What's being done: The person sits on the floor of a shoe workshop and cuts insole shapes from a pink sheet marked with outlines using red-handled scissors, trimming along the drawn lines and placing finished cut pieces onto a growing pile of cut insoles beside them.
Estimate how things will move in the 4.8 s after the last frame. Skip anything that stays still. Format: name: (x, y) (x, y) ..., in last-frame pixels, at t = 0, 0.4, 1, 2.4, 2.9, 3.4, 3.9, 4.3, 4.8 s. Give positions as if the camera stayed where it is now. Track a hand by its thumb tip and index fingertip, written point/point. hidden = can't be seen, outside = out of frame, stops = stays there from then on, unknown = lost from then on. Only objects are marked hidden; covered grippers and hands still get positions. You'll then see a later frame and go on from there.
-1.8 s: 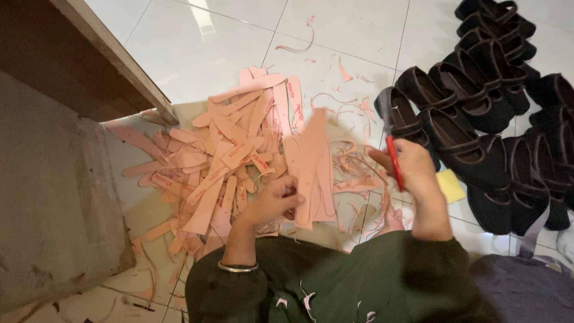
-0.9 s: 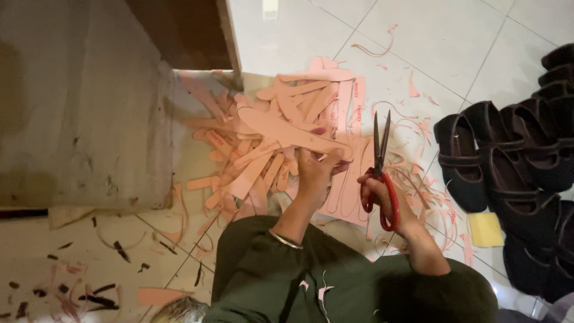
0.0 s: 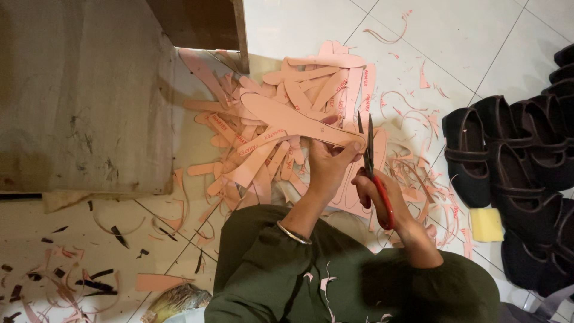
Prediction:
pink insole piece: (302, 123) (301, 119) (300, 102) (355, 88) (344, 91) (350, 83) (343, 86) stops
right hand: (361, 178)/(357, 185) (363, 178)/(361, 190) (361, 182)/(368, 202) (361, 187)/(351, 188) (355, 196)/(348, 186) (355, 195)/(350, 184) (353, 198)/(352, 182) (367, 187)/(353, 186) (364, 183)/(364, 200)

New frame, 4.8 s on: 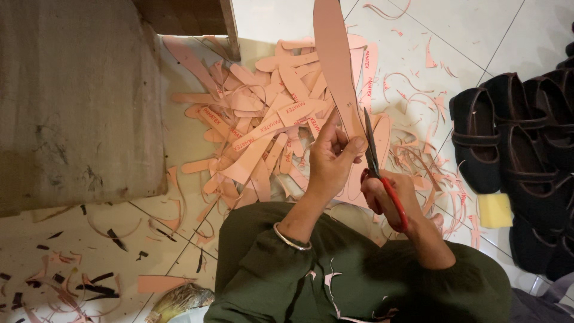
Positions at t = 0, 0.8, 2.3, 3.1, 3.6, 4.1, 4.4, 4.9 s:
pink insole piece: (339, 74) (349, 95) (347, 128) (344, 142) (354, 153) (360, 160) (359, 164) (364, 172)
left hand: (362, 139)/(342, 107) (364, 145)/(351, 117) (348, 132)/(344, 136) (346, 131)/(341, 131) (352, 137)/(351, 132) (359, 140)/(357, 132) (352, 139)/(352, 136) (359, 141)/(359, 136)
right hand: (368, 177)/(367, 194) (368, 178)/(369, 193) (363, 186)/(363, 197) (359, 183)/(354, 190) (363, 182)/(359, 192) stops

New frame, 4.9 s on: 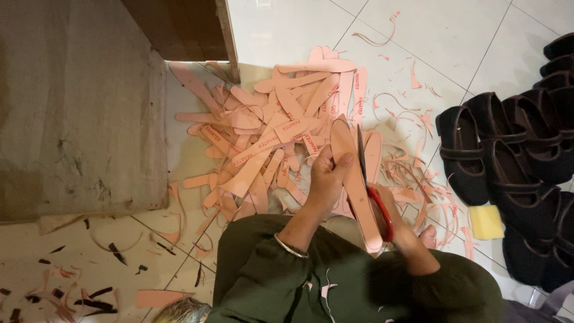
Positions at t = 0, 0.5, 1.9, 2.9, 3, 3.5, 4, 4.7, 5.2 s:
red-handled scissors: (366, 182) (364, 183) (370, 180) (374, 177) (373, 177) (377, 175) (376, 177) (376, 179) (380, 175)
pink insole piece: (355, 184) (355, 193) (357, 209) (353, 212) (351, 212) (336, 206) (357, 204) (338, 202) (322, 191)
left hand: (350, 155)/(350, 150) (346, 152)/(346, 151) (356, 166)/(357, 157) (362, 168)/(364, 166) (361, 169)/(362, 167) (358, 166)/(358, 165) (333, 161)/(351, 151) (368, 174)/(356, 158) (358, 172)/(350, 152)
right hand: (355, 194)/(353, 200) (355, 195)/(353, 197) (361, 190)/(361, 197) (368, 189)/(367, 197) (368, 190)/(370, 200) (371, 191)/(380, 208) (365, 189)/(365, 202) (365, 187)/(356, 193) (375, 190)/(370, 201)

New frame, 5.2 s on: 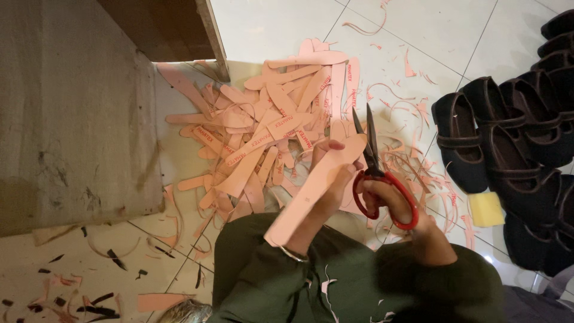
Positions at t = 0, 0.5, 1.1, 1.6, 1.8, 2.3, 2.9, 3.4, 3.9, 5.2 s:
red-handled scissors: (374, 169) (368, 176) (369, 177) (371, 177) (378, 165) (378, 168) (362, 173) (363, 175) (361, 176) (357, 182)
pink insole piece: (316, 188) (288, 170) (290, 164) (285, 155) (289, 153) (317, 147) (333, 165) (355, 188) (352, 193) (341, 181)
left hand: (350, 167)/(341, 147) (336, 148)/(331, 138) (340, 150)/(338, 139) (336, 148)/(337, 136) (344, 159)/(341, 141) (327, 141)/(326, 136) (326, 146)/(326, 149) (347, 162)/(352, 165) (339, 150)/(349, 155) (320, 141)/(322, 159)
right hand: (370, 184)/(365, 195) (367, 194)/(366, 206) (368, 191)/(363, 205) (371, 206)/(367, 204) (372, 181)/(367, 189) (364, 190)/(367, 196) (356, 196)/(351, 193) (356, 191)/(351, 187) (358, 202)/(350, 195) (359, 209)/(347, 190)

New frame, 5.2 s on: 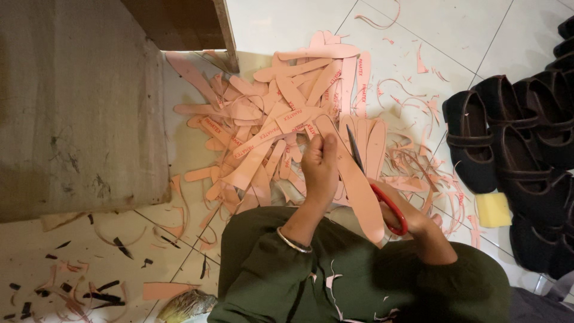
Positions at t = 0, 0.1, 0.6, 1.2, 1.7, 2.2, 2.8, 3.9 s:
red-handled scissors: (366, 178) (366, 177) (363, 180) (365, 178) (367, 175) (366, 177) (367, 178) (383, 162)
pink insole piece: (351, 177) (351, 178) (350, 180) (358, 186) (362, 191) (362, 193) (365, 202) (359, 185)
left hand: (331, 135)/(332, 154) (333, 137)/(332, 155) (330, 139)/(330, 159) (343, 143)/(342, 159) (350, 148)/(351, 159) (346, 144)/(346, 157) (348, 144)/(348, 156) (351, 138)/(351, 149)
right hand: (367, 206)/(356, 186) (366, 206)/(355, 189) (357, 205)/(359, 204) (353, 199)/(354, 203) (355, 196)/(356, 198) (356, 196)/(357, 201) (353, 192)/(355, 199) (371, 179)/(368, 173)

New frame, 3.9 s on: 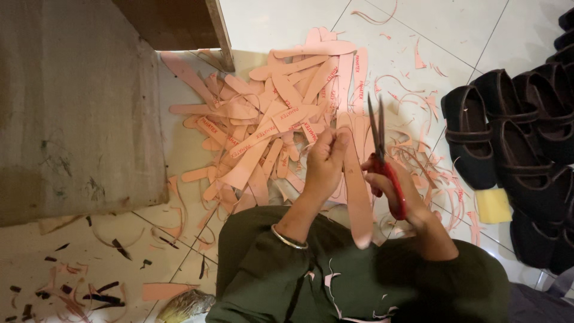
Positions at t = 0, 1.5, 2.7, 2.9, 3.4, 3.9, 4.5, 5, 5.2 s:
red-handled scissors: (380, 160) (377, 171) (365, 171) (366, 170) (368, 171) (368, 173) (369, 175) (386, 157) (391, 156)
pink insole piece: (355, 184) (341, 208) (293, 177) (295, 178) (284, 165) (284, 153) (283, 145) (311, 135) (315, 136)
left hand: (346, 136)/(347, 147) (354, 145)/(350, 158) (344, 141)/(344, 146) (344, 139)/(346, 144) (342, 138)/(341, 141) (350, 143)/(351, 146) (347, 145)/(351, 149) (366, 170)/(366, 177) (359, 164)/(362, 171)
right hand: (368, 176)/(365, 170) (376, 189)/(373, 193) (359, 186)/(354, 187) (359, 185)/(354, 190) (361, 189)/(364, 198) (365, 191)/(358, 194) (365, 195)/(379, 211) (371, 176)/(371, 184) (373, 172)/(376, 184)

